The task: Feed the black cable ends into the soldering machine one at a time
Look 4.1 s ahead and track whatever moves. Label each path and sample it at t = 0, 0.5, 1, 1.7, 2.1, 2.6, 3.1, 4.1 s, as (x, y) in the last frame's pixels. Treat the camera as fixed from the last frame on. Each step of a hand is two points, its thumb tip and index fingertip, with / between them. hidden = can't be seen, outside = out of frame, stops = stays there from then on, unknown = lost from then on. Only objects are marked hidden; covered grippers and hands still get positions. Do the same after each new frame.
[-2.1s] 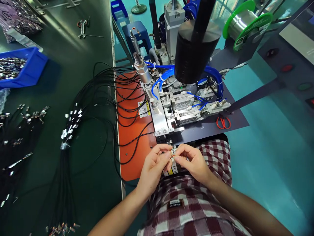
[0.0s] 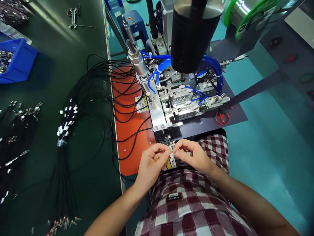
black cable end with fine wires: (172, 151) (170, 149) (170, 149) (171, 149) (172, 148) (171, 147) (169, 137) (169, 137)
left hand: (172, 150)/(170, 154) (169, 149)/(168, 151) (169, 149)/(169, 152) (170, 149)/(169, 152) (171, 152)/(171, 152) (169, 149)/(168, 151) (159, 143)/(167, 137) (159, 144)/(167, 137)
right hand: (174, 151)/(176, 154) (172, 150)/(173, 150) (171, 149)/(173, 151) (172, 148)/(173, 151) (172, 148)/(175, 155) (173, 147)/(175, 153) (171, 133)/(174, 138) (172, 135)/(173, 138)

